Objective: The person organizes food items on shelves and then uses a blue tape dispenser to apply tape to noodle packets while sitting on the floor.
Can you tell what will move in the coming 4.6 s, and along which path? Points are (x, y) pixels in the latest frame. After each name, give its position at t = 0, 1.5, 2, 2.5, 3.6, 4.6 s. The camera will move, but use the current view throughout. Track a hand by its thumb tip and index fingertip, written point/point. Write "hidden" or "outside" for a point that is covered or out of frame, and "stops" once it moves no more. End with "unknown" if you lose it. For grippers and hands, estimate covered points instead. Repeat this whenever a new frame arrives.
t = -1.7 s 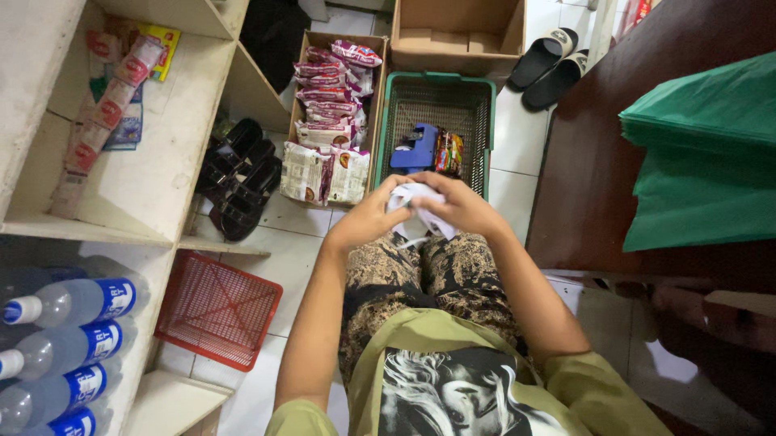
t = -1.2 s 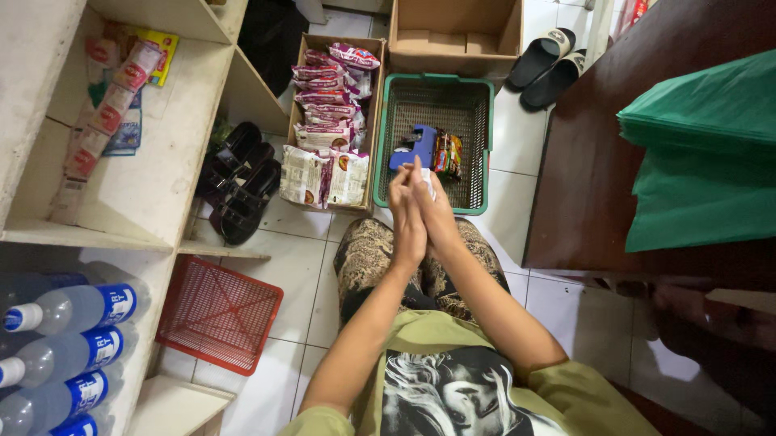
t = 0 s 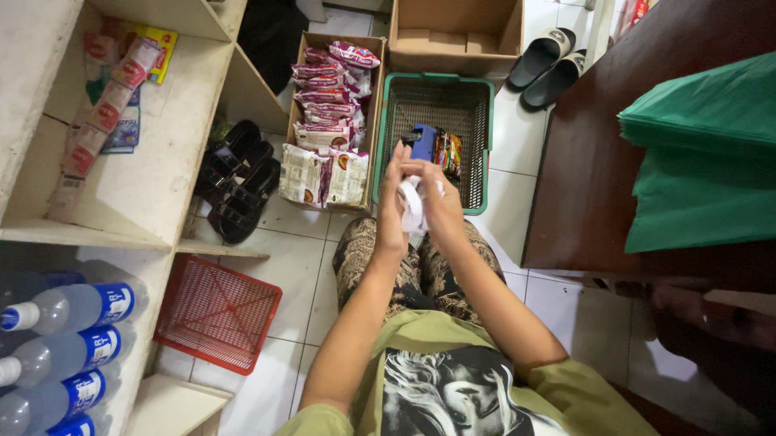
crumpled white paper: (412, 206) (402, 205) (467, 195) (497, 199) stops
black and orange noodle packet: (449, 155) (449, 155) (449, 155) (449, 155) (419, 166) (382, 212)
left hand: (382, 171)/(399, 144) (379, 176)/(402, 172) (421, 163)/(431, 151) (409, 174)/(411, 165) (421, 187)/(412, 176) (332, 210)/(341, 187)
right hand: (427, 167)/(403, 170) (418, 189)/(444, 157) (466, 200)/(477, 188) (479, 198)/(507, 179) (448, 155)/(456, 129) (416, 193)/(419, 190)

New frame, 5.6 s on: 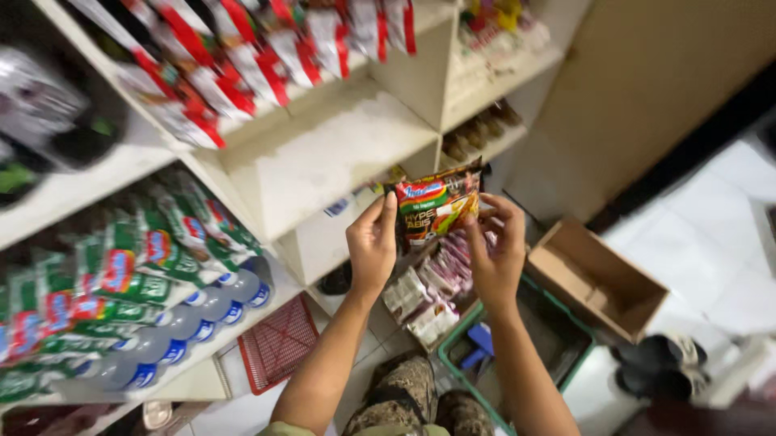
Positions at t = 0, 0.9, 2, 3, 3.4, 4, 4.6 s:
black and orange noodle packet: (439, 206) (442, 9) outside outside outside outside hidden
left hand: (393, 201)/(402, 191) (449, 72)/(434, 23) (389, 69)/(392, 19) (383, 78)/(392, 28) (371, 80)/(362, 34) (367, 108)/(358, 65) (479, 146)/(482, 111)
right hand: (468, 219)/(485, 199) (437, 102)/(456, 39) (412, 38)/outside (406, 59)/(401, 5) (379, 75)/(383, 25) (374, 79)/(372, 32) (520, 152)/(516, 127)

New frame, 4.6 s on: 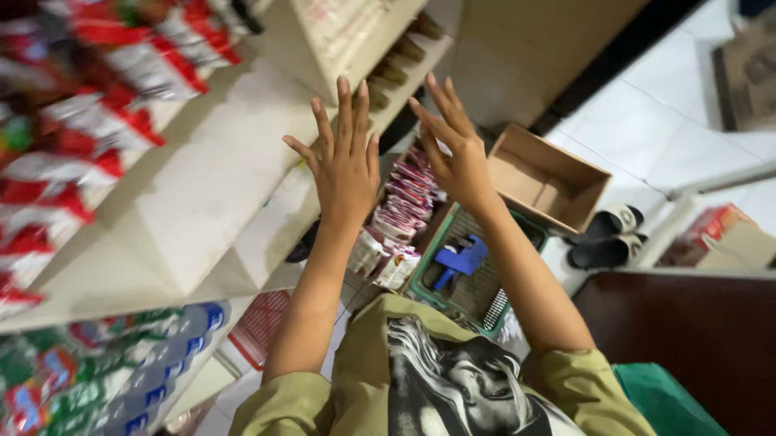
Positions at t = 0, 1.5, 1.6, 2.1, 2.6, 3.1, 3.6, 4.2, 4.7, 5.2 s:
blue tape dispenser (label gun): (461, 259) (461, 259) (465, 265) (469, 273) (448, 297) (459, 333) (471, 361) (468, 360) (472, 357) (469, 367)
purple noodle packet: (395, 268) (395, 268) (395, 268) (395, 268) (407, 268) (419, 306) (439, 323) (422, 324) (429, 334) (414, 315)
left hand: (376, 132)/(365, 90) (434, 267)/(437, 243) (423, 270)/(426, 245) (392, 255)/(392, 232) (403, 277)/(401, 260) (411, 319)/(418, 322) (406, 328)/(408, 307) (408, 312)/(419, 304) (413, 315)/(424, 314) (404, 301)/(415, 299)
right hand: (425, 131)/(412, 103) (441, 275)/(484, 278) (443, 275)/(463, 279) (449, 283)/(456, 281) (435, 297)/(436, 284) (448, 317)/(449, 313) (453, 341)/(465, 325) (454, 344)/(462, 331) (456, 340)/(460, 330) (444, 343)/(466, 331)

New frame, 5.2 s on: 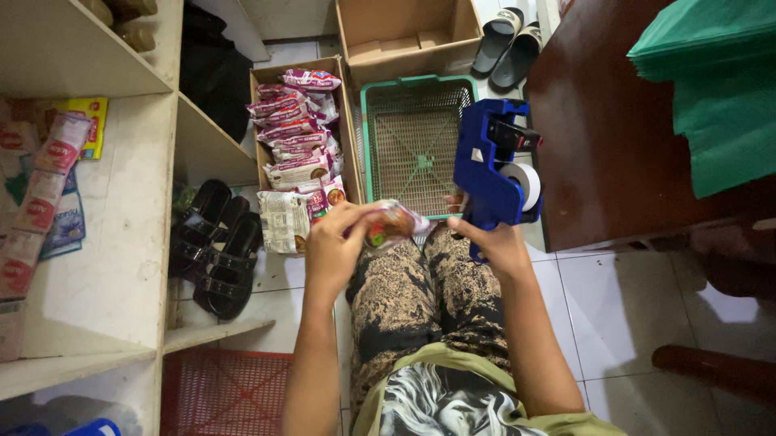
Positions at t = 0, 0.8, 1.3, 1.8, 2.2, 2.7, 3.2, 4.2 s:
blue tape dispenser (label gun): (495, 167) (495, 173) (503, 178) (512, 173) (502, 175) (505, 171) (517, 178) (441, 211)
purple noodle packet: (390, 223) (417, 230) (409, 211) (398, 218) (418, 235) (416, 223) (421, 190) (379, 182)
left hand: (364, 216)/(375, 205) (394, 227)/(381, 202) (376, 222)/(373, 207) unknown
right hand: (451, 223)/(463, 191) (454, 218)/(468, 201) (459, 210)/(459, 200) (469, 212)/(478, 194) (459, 223)/(475, 196) (464, 211)/(474, 196) (480, 205)/(480, 203) (422, 249)/(427, 244)

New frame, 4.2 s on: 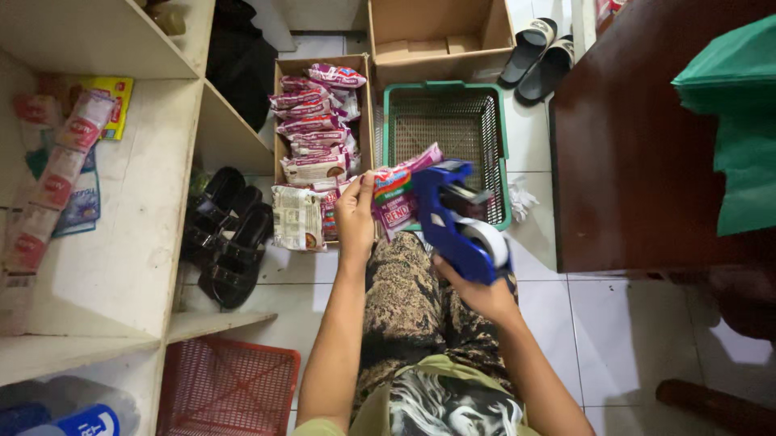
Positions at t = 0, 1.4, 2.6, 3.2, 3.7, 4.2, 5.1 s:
blue tape dispenser (label gun): (461, 224) (494, 171) (483, 180) (499, 187) (436, 223) (438, 223) (500, 182)
purple noodle packet: (400, 190) (439, 191) (439, 191) (439, 191) (439, 191) (439, 191) hidden
purple noodle packet: (298, 218) (298, 218) (400, 228) (402, 225) (380, 180) (387, 169) (435, 188)
left hand: (370, 175)/(381, 172) (335, 193)/(338, 180) (409, 266)/(423, 250) (382, 213)/(382, 206) (368, 189)/(363, 178) (368, 178)/(365, 171) (426, 213)/(422, 198)
right hand: (438, 262)/(443, 258) (466, 207)/(469, 203) (440, 227)/(441, 209) (463, 221)/(471, 209) (420, 261)/(431, 239) (430, 269)/(435, 235) (479, 210)/(481, 211)

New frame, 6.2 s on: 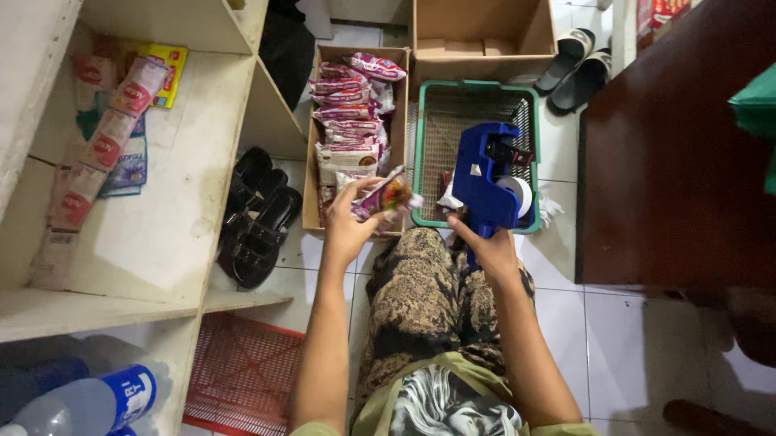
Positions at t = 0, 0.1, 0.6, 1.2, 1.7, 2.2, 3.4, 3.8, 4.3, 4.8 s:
blue tape dispenser (label gun): (491, 179) (495, 180) (539, 183) (537, 204) (464, 217) (499, 220) (469, 188) (478, 196) (526, 192) (564, 194)
purple noodle packet: (386, 197) (410, 216) (456, 211) (414, 195) (408, 186) (430, 177) (463, 184) stops
purple noodle packet: hidden (363, 195) (363, 195) (363, 195) (363, 195) (363, 195) (370, 199) (383, 207) (452, 231) (482, 233)
left hand: (388, 212)/(371, 176) (406, 223)/(397, 178) (418, 218)/(408, 195) (372, 189)/(369, 174) (386, 181)/(376, 167) (400, 178)/(388, 164) (357, 207)/(330, 193) (368, 223)/(357, 215) (436, 266)/(447, 254) (411, 243)/(393, 213)
right hand: (453, 222)/(462, 216) (451, 226)/(464, 208) (487, 213)/(490, 199) (492, 247)/(493, 236) (446, 264)/(454, 247) (486, 261)/(503, 228) (451, 226)/(454, 228) (452, 234)/(455, 235) (472, 231)/(475, 219) (495, 233)/(508, 214)

